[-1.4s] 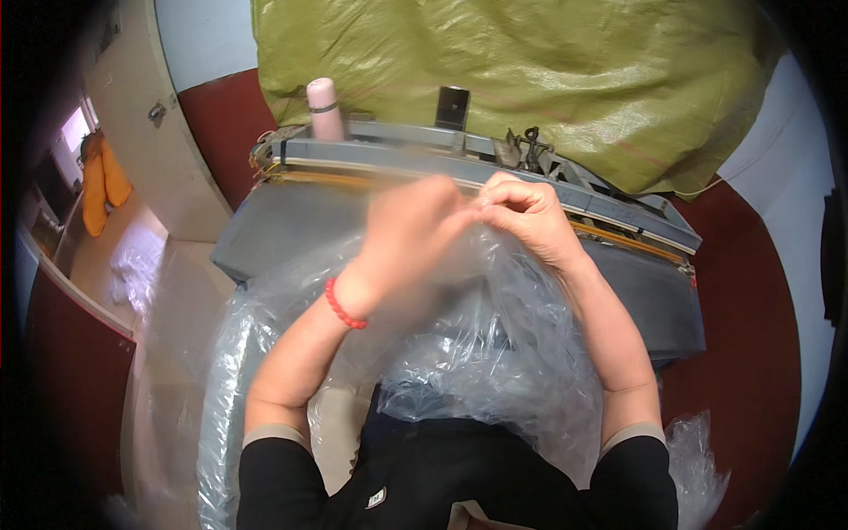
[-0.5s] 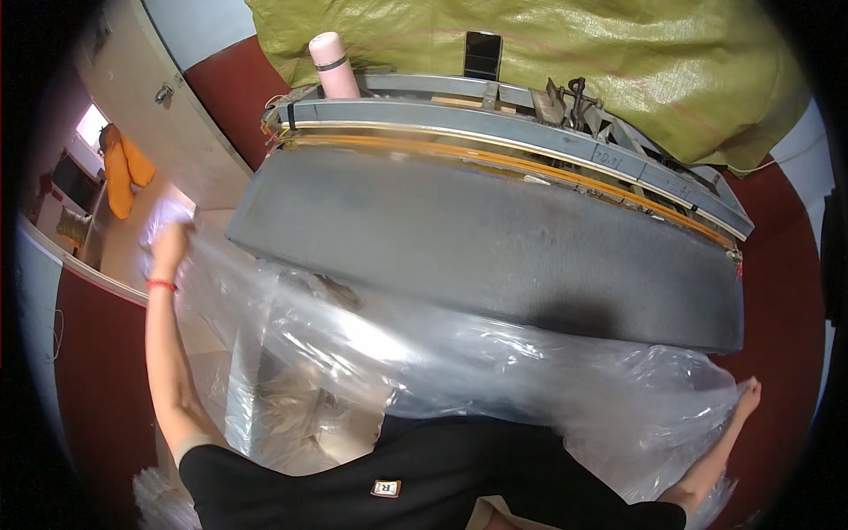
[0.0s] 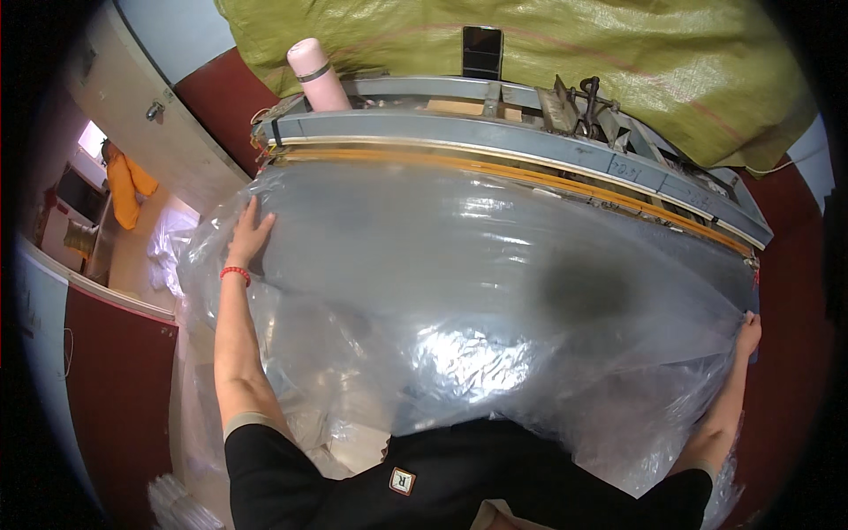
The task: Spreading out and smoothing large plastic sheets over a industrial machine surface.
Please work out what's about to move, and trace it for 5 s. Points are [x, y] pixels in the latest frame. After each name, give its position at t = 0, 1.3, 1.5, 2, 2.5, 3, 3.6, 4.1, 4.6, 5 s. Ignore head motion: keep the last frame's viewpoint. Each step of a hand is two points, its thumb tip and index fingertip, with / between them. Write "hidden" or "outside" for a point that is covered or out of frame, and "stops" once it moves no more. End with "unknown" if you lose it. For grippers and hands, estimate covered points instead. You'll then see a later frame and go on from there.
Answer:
large clear plastic sheet: [470, 298] [599, 322] [593, 324] [587, 379] [527, 379] [488, 332] [492, 310] [509, 319] [546, 300] [547, 286]
left hand: [272, 216]/[254, 197] [641, 445]/[651, 431] [646, 441]/[657, 430] [514, 419]/[536, 410] [406, 405]/[415, 397] [167, 208]/[159, 205] [388, 262]/[379, 220] [397, 201]/[392, 193] [327, 162]/[330, 170] [330, 150]/[329, 161]
right hand: [751, 312]/[751, 317] [750, 304]/[746, 311] [752, 305]/[748, 310] [752, 310]/[749, 312] [751, 303]/[749, 304] [750, 301]/[748, 302] [753, 307]/[749, 309] [774, 334]/[770, 329] [746, 261]/[742, 262] [735, 241]/[734, 246]

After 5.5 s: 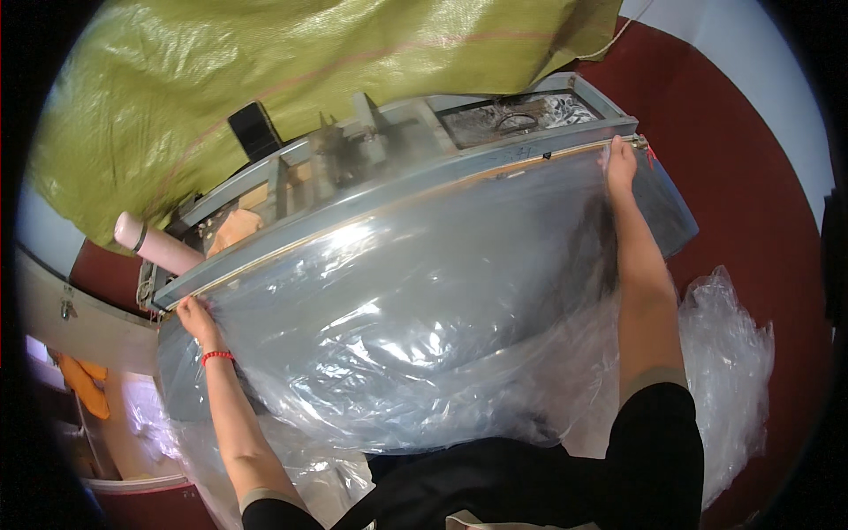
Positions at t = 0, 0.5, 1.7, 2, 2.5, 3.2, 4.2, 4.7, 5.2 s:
large clear plastic sheet: [417, 305] [384, 369] [379, 406] [447, 362] [491, 335] [521, 406] [372, 421] [400, 391] [420, 385]
left hand: [191, 296]/[191, 297] [217, 359]/[217, 355] [119, 366]/[122, 368] [194, 344]/[182, 335] [364, 328]/[373, 328] [290, 500]/[295, 478] [127, 436]/[122, 431] [246, 428]/[227, 410] [258, 393]/[250, 380]
right hand: [618, 138]/[611, 143] [666, 152]/[670, 142] [714, 211]/[719, 217] [687, 205]/[690, 207] [682, 200]/[687, 204] [676, 196]/[682, 201] [676, 190]/[682, 193] [679, 192]/[684, 195] [698, 189]/[692, 189]

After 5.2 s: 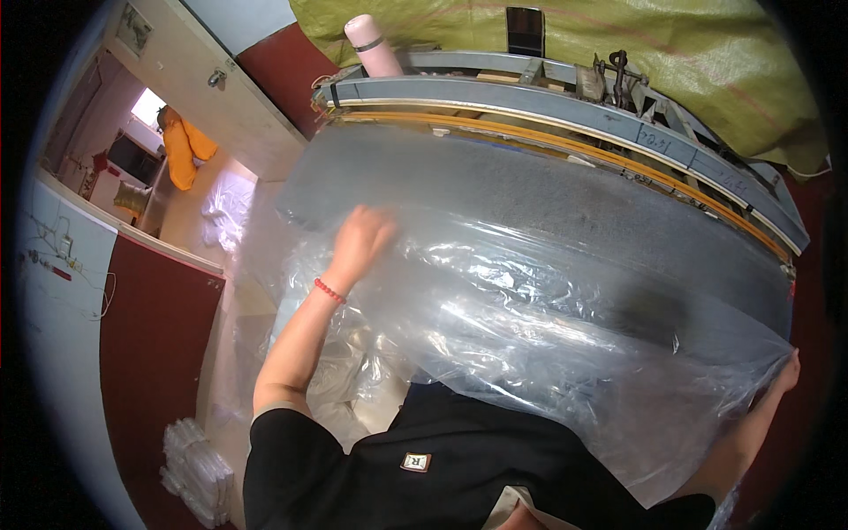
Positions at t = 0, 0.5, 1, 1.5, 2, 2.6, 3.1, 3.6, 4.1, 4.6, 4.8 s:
large clear plastic sheet: [523, 325] [529, 334] [577, 265] [587, 255] [575, 269] [490, 293] [521, 318] [575, 294] [651, 313] [591, 330] [665, 320]
left hand: [391, 231]/[392, 215] [394, 210]/[387, 206] [352, 130]/[353, 134] [354, 120]/[353, 125] [353, 137]/[354, 139] [335, 232]/[335, 221] [335, 317]/[333, 312] [305, 145]/[296, 137] [356, 133]/[356, 129] [664, 343]/[683, 316] [449, 133]/[463, 102]
right hand: [797, 349]/[792, 346] [801, 373]/[798, 369] [779, 257]/[777, 262] [784, 258]/[783, 262] [788, 273]/[787, 273] [449, 182]/[440, 148] [738, 256]/[737, 257] [788, 336]/[784, 346] [782, 330]/[783, 340] [781, 327]/[782, 337] [784, 335]/[785, 342]

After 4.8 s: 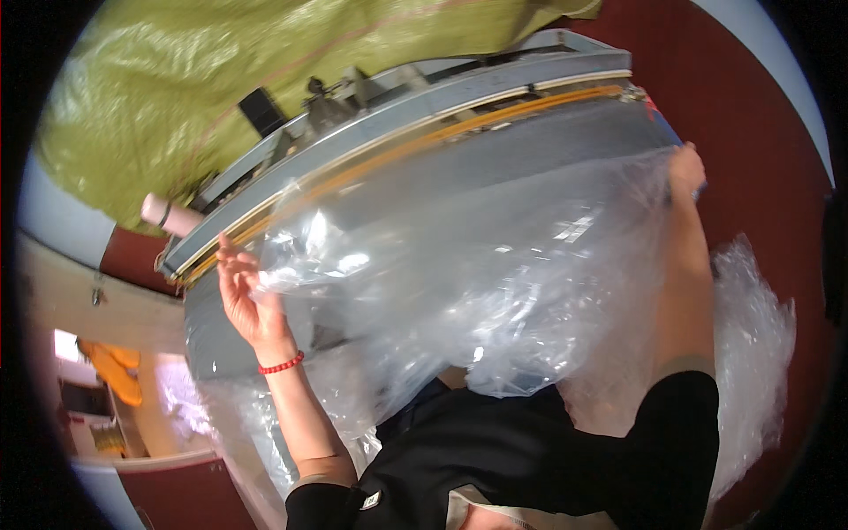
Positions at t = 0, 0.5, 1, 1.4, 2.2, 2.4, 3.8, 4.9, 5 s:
large clear plastic sheet: [477, 272] [440, 303] [446, 308] [401, 318] [414, 312] [425, 299] [393, 272] [275, 405] [285, 399]
left hand: [216, 271]/[218, 237] [252, 348]/[260, 298] [260, 327]/[250, 315] [276, 298]/[257, 284] [270, 275]/[261, 272] [241, 267]/[244, 267] [218, 281]/[218, 281] [270, 304]/[255, 309] [277, 288]/[263, 288]
right hand: [681, 148]/[688, 152] [677, 146]/[684, 147] [682, 145]/[688, 148] [680, 144]/[688, 149] [713, 153]/[711, 153] [712, 135]/[705, 138] [630, 105]/[631, 101] [285, 298]/[278, 297] [287, 282]/[280, 283]

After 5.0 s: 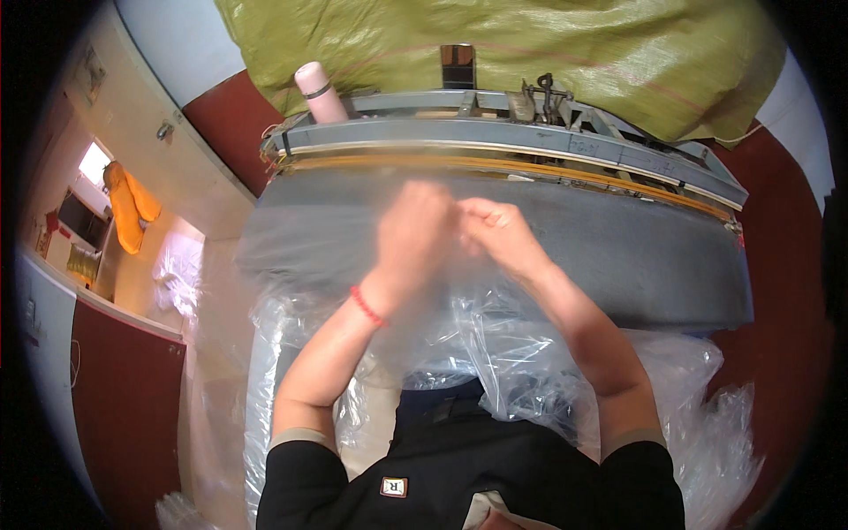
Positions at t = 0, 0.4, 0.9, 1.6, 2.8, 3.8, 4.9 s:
large clear plastic sheet: [464, 325] [483, 282] [467, 304] [467, 298] [578, 302] [532, 356] [493, 305]
left hand: [448, 219]/[448, 210] [348, 284]/[347, 280] [307, 236]/[294, 221] [289, 218]/[274, 211] [644, 436]/[640, 435] [460, 398]/[478, 385] [335, 236]/[328, 208]
right hand: [463, 219]/[450, 216] [703, 233]/[700, 229] [748, 280]/[750, 285] [748, 279]/[749, 285] [741, 271]/[741, 279] stops

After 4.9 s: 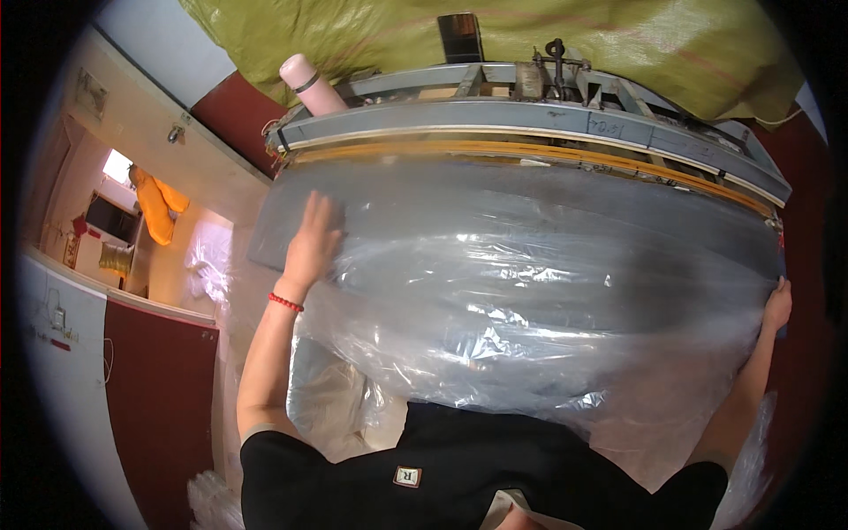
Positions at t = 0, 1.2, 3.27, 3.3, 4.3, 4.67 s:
large clear plastic sheet: [504, 305] [500, 304] [506, 301] [505, 301] [528, 295] [562, 262]
left hand: [337, 233]/[329, 204] [340, 237]/[338, 228] [375, 209]/[367, 201] [377, 207]/[369, 201] [357, 176]/[354, 174] [317, 162]/[320, 167]
right hand: [782, 277]/[782, 283] [783, 279]/[784, 283] [790, 287]/[790, 287] [793, 289]/[792, 288] [808, 317]/[806, 314] [773, 226]/[768, 230]

